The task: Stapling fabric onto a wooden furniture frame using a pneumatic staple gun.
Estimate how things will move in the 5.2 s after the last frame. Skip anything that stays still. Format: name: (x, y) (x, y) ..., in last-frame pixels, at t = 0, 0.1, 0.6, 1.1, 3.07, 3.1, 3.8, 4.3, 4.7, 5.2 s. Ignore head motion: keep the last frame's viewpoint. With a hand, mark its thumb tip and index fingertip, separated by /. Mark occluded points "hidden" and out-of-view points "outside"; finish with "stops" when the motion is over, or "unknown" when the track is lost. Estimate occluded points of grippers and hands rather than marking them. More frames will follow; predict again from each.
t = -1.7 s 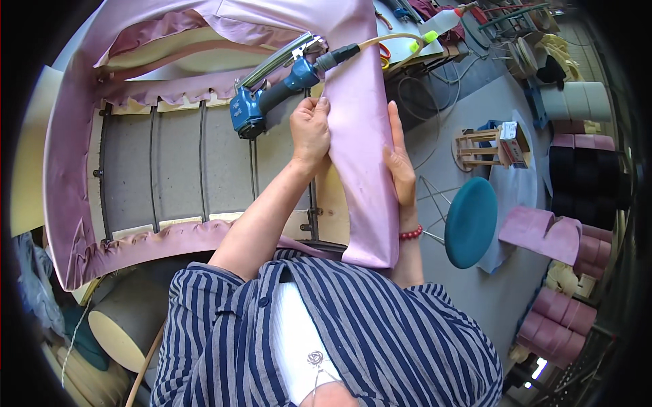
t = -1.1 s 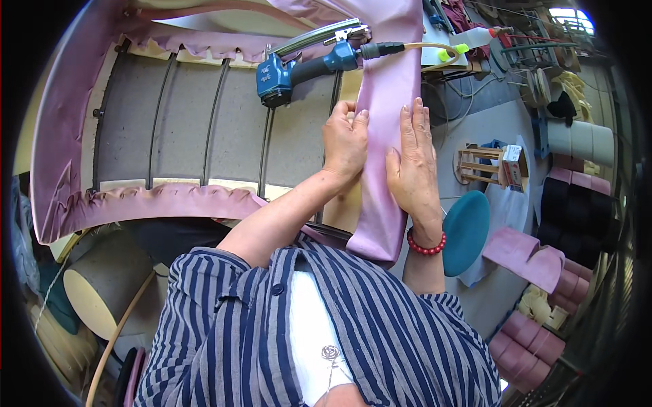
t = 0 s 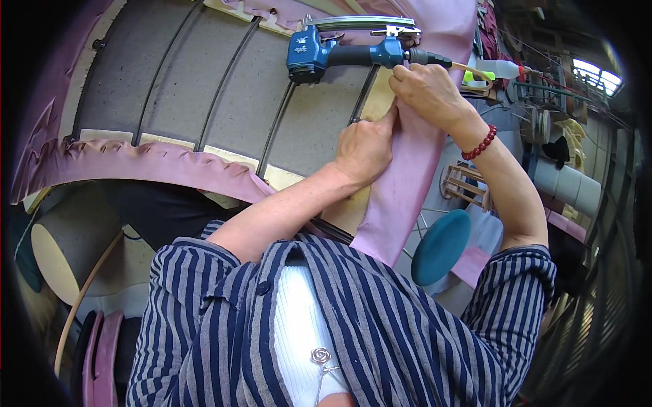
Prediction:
blue pneumatic staple gun: (344, 51) (344, 51) (337, 50) (452, 31) (422, 128) (423, 127) (459, 203) (448, 204) (418, 184) (406, 173)
pink upholstery fabric: (418, 142) (416, 145) (416, 132) (418, 118) (413, 159) (413, 159) (419, 128) (413, 129) (406, 170) (401, 186)
left hand: (385, 128)/(395, 106) (383, 130)/(392, 112) (385, 131)/(391, 113) (387, 127)/(392, 112) (390, 125)/(381, 127) (391, 125)/(382, 128) (397, 155)/(390, 152) (382, 156)/(374, 157) (374, 161)/(369, 166) (381, 157)/(370, 162)
right hand: (403, 87)/(402, 87) (398, 86)/(397, 86) (355, 73)/(335, 28) (452, 61)/(451, 53) (426, 159)/(434, 154) (428, 158)/(436, 153) (446, 227)/(446, 210) (435, 227)/(434, 209) (409, 212)/(415, 203) (408, 202)/(414, 198)

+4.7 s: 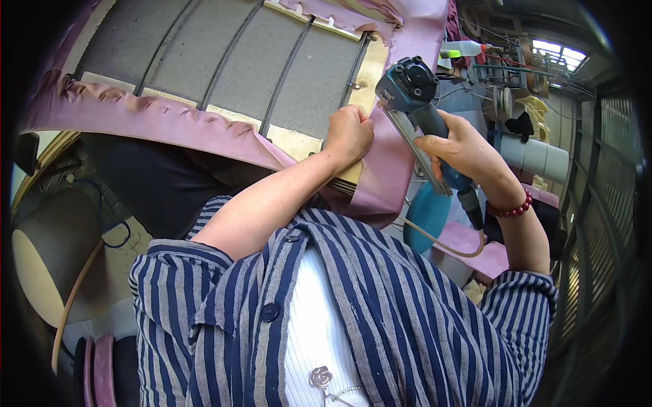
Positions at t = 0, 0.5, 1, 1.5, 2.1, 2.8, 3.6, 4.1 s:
blue pneumatic staple gun: (423, 117) (409, 113) (449, 144) (425, 150) (412, 147) (425, 153) (405, 168) (445, 147)
pink upholstery fabric: (399, 127) (396, 143) (405, 92) (406, 85) (412, 76) (407, 80) (404, 87) (400, 89)
left hand: (369, 122)/(364, 128) (374, 119)/(365, 125) (395, 132)/(382, 142) (366, 151)/(361, 165) (368, 157)/(360, 172) (372, 165)/(361, 172) (366, 171)/(348, 166) (365, 172)/(346, 166)
right hand: (419, 142)/(420, 140) (415, 138)/(418, 138) (444, 165)/(439, 159) (422, 178)/(415, 164) (409, 175)/(410, 171) (420, 179)/(422, 171) (406, 200)/(408, 188) (437, 180)/(438, 171)

